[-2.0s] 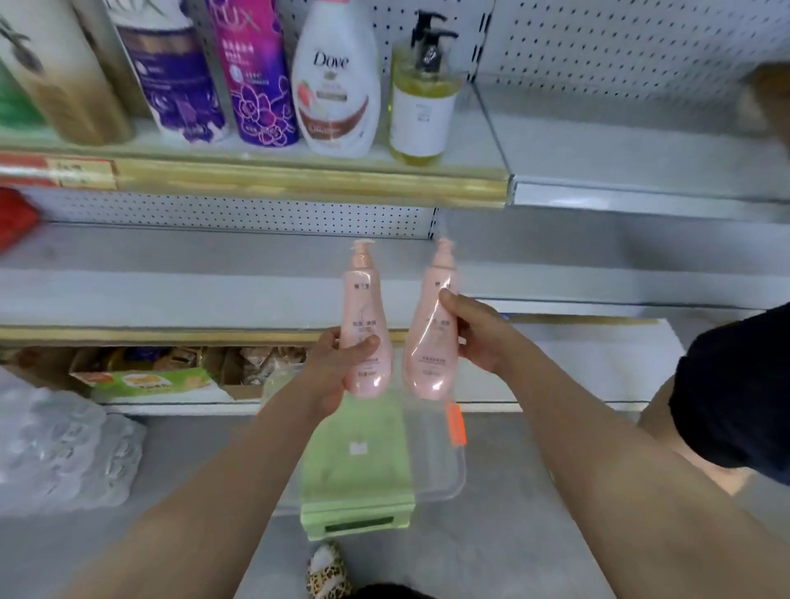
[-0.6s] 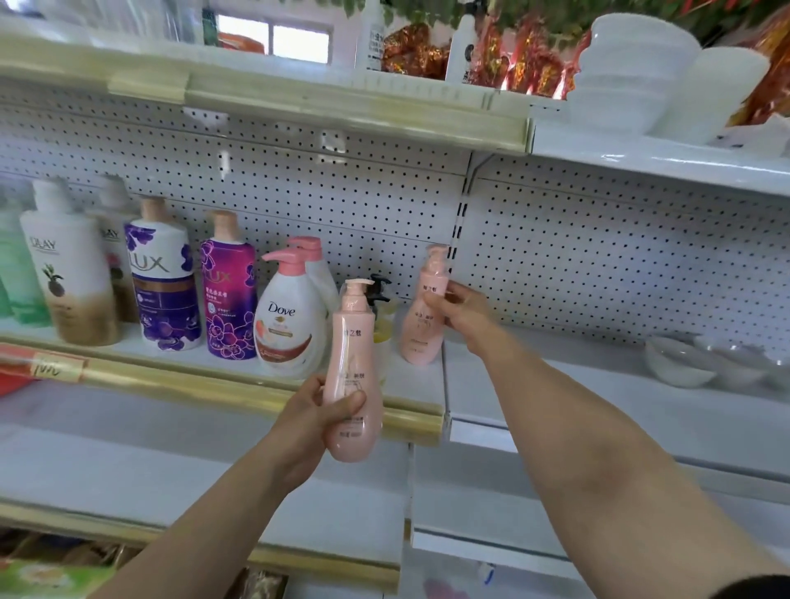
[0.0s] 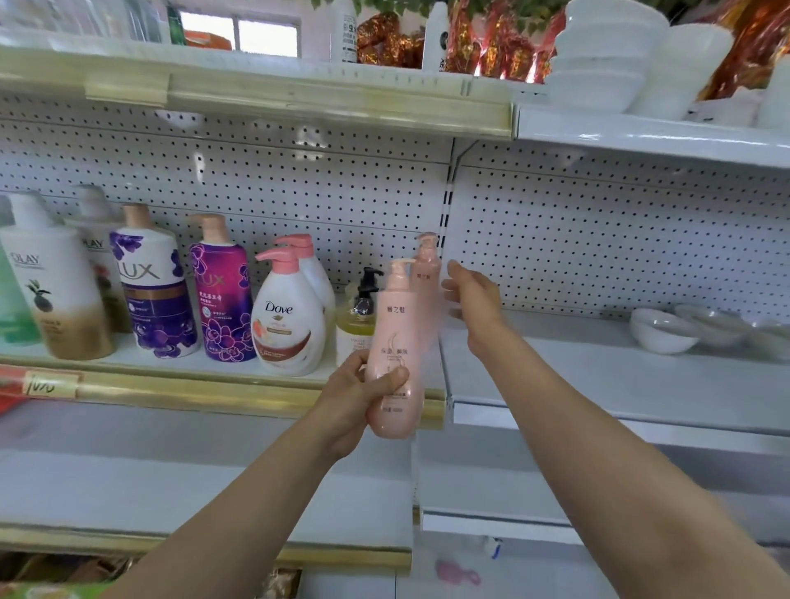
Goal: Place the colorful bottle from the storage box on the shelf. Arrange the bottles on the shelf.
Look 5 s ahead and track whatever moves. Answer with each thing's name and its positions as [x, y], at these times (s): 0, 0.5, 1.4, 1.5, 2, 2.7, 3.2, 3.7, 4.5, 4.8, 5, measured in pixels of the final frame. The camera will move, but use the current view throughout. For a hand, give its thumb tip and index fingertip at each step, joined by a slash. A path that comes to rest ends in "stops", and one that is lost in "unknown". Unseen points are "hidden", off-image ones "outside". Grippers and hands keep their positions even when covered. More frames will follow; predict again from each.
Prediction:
pink pump bottle: [395, 358] [425, 347] [421, 323] [421, 324] [419, 332] stops
left hand: [412, 375]/[393, 359] [432, 356]/[418, 343] [375, 351]/[370, 316] [376, 353]/[369, 316] [322, 334]/[324, 290] outside outside outside outside outside outside
right hand: [450, 263]/[444, 275] [426, 311]/[431, 305] [420, 311]/[426, 291] [417, 310]/[426, 293] [409, 305]/[446, 276] outside outside outside outside outside outside

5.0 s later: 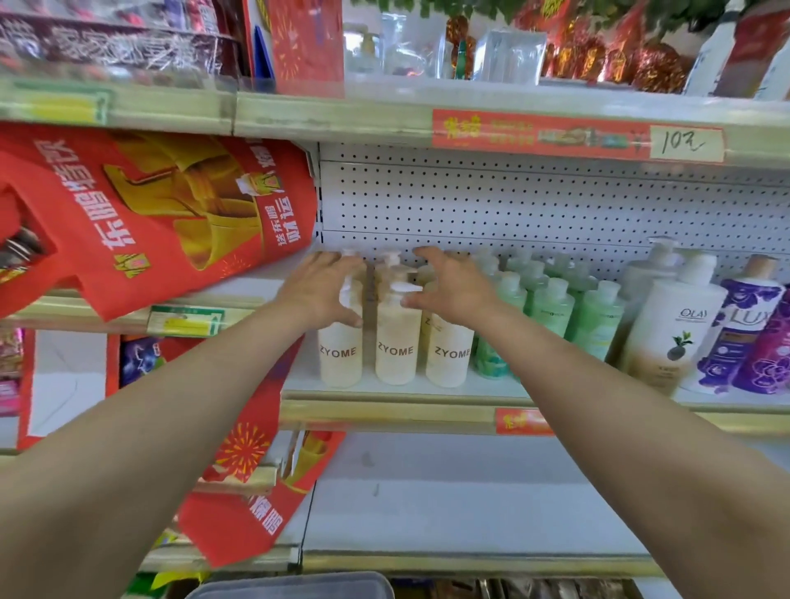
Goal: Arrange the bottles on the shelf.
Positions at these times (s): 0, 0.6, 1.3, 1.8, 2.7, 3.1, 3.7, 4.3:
green bottle: [548, 319] [548, 319] [548, 319] [544, 337] stops
green bottle: [594, 327] [594, 327] [594, 327] [594, 327] [594, 327] [594, 327] [592, 341] [595, 347]
left hand: [364, 323]/[362, 254] [347, 338]/[356, 277] [370, 329]/[361, 261] [541, 296]/[517, 261] [534, 302]/[516, 278] [521, 322]/[519, 277] [573, 331]/[571, 279] [575, 330]/[569, 279]
right hand: [402, 299]/[417, 250] [389, 332]/[387, 278] [391, 315]/[395, 255] [550, 300]/[545, 271] [554, 319]/[548, 283] [555, 321]/[547, 286] [597, 328]/[576, 293] [599, 330]/[576, 297]

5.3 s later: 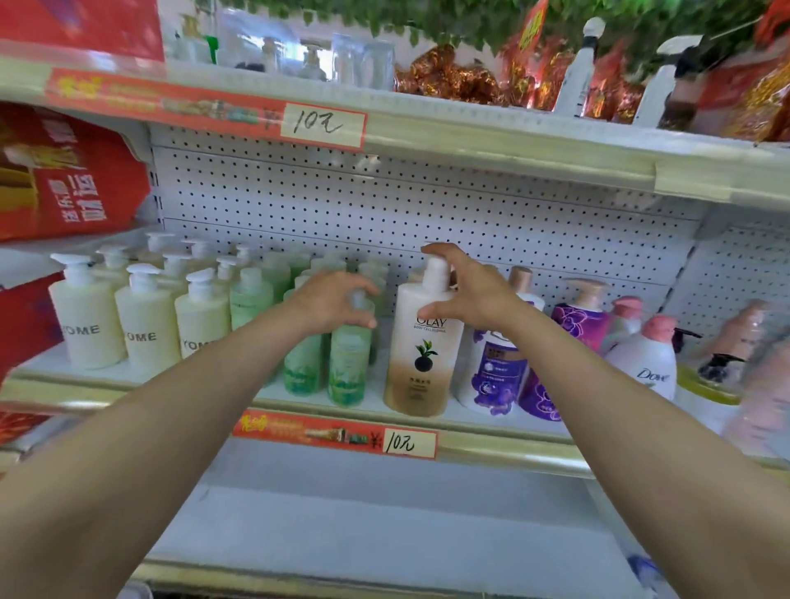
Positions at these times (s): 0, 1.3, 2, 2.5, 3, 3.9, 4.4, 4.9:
left hand: [376, 325]/[377, 292] [380, 325]/[380, 291] [417, 312]/[407, 280] [418, 309]/[413, 285] [419, 307]/[415, 284] [393, 319]/[391, 273] [402, 315]/[394, 263] [455, 314]/[436, 233]
right hand: [417, 317]/[424, 251] [413, 317]/[416, 252] [446, 226]/[452, 217] [434, 212]/[430, 232] [412, 217]/[414, 236] [408, 291]/[431, 248] [437, 266]/[460, 232] [505, 317]/[510, 272]

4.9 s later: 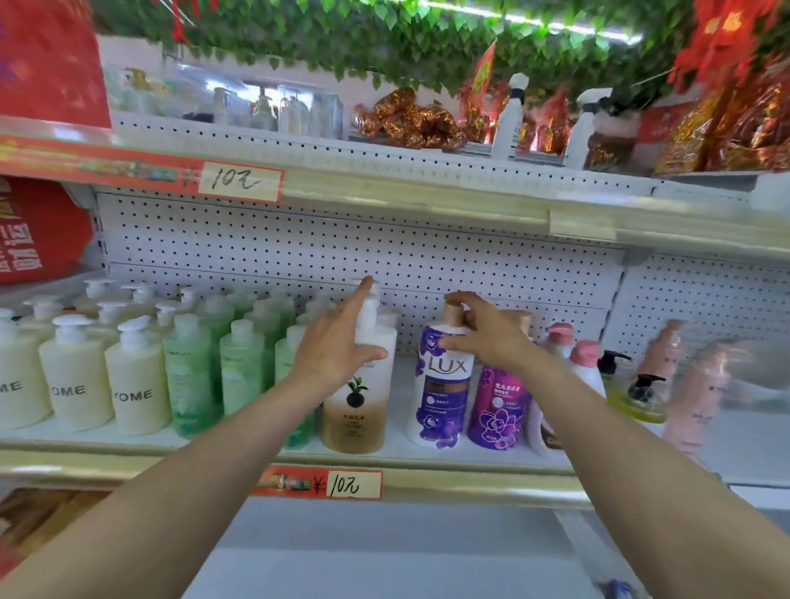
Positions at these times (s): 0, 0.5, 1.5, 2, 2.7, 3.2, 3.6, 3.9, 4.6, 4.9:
white and purple Lux bottle: [442, 380] [439, 384] [434, 387] [444, 389] [438, 388] [438, 392] [427, 373] stops
magenta Lux bottle: [500, 395] [500, 395] [500, 395] [515, 387] [509, 394] [502, 397] [514, 393] stops
white Dove bottle with pink pump: [574, 393] [574, 393] [574, 393] [574, 393] [574, 393] [574, 393] [574, 393] [580, 408] stops
left hand: [390, 351]/[368, 273] [385, 350]/[376, 286] [398, 338]/[373, 272] [464, 368]/[455, 304] [456, 365]/[452, 309] [453, 363]/[449, 307] [522, 367]/[517, 300] [525, 378]/[524, 311] [519, 378]/[520, 313] [528, 375]/[522, 310]
right hand: [441, 350]/[446, 306] [432, 355]/[434, 308] [440, 347]/[450, 291] [502, 360]/[505, 307] [500, 365]/[497, 316] [500, 365]/[494, 314] [576, 331]/[587, 287] [576, 383]/[567, 338] [575, 393]/[557, 347] [578, 393]/[564, 336]

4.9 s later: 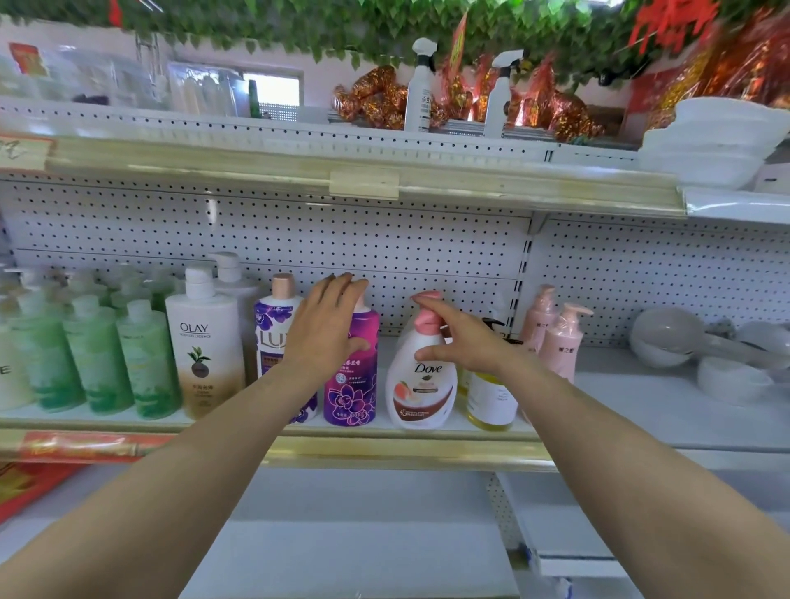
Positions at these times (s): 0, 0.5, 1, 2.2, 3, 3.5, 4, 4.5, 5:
left hand: [369, 341]/[360, 277] [439, 352]/[432, 285] [431, 364]/[431, 304] [429, 363]/[428, 306] [429, 364]/[429, 307] [430, 363]/[429, 307] [430, 364]/[429, 304] [430, 363]/[430, 304] [438, 363]/[431, 303]
right hand: [414, 357]/[413, 302] [456, 286]/[457, 284] [452, 294]/[424, 310] [464, 318]/[470, 309] [477, 382]/[474, 341] [469, 358]/[475, 333] [461, 320]/[470, 322] [454, 323]/[466, 321] [476, 302]/[482, 297]

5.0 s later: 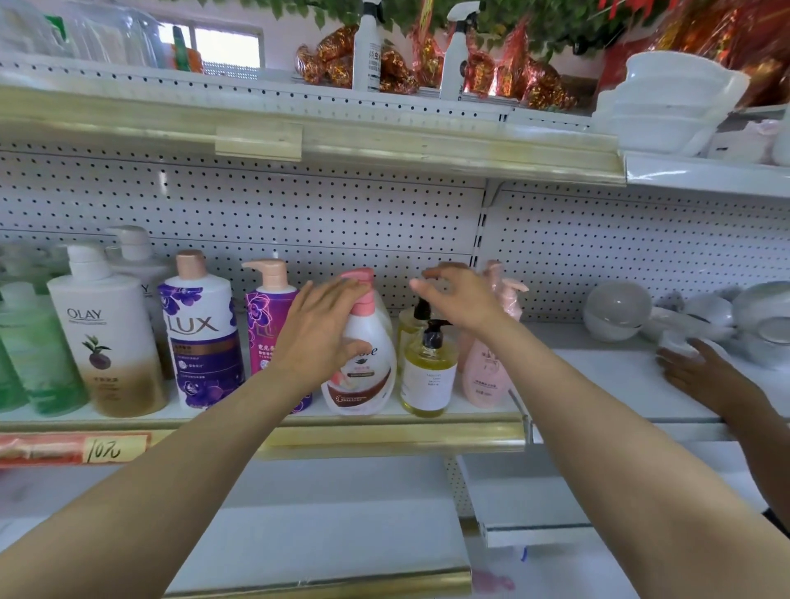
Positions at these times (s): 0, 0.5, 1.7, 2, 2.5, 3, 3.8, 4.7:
left hand: [371, 347]/[363, 282] [454, 377]/[450, 320] [442, 378]/[443, 339] stops
right hand: [412, 280]/[423, 274] [489, 302]/[528, 256] [490, 362]/[488, 328] [490, 361]/[490, 326] [484, 369]/[482, 340] [483, 369]/[480, 340] stops

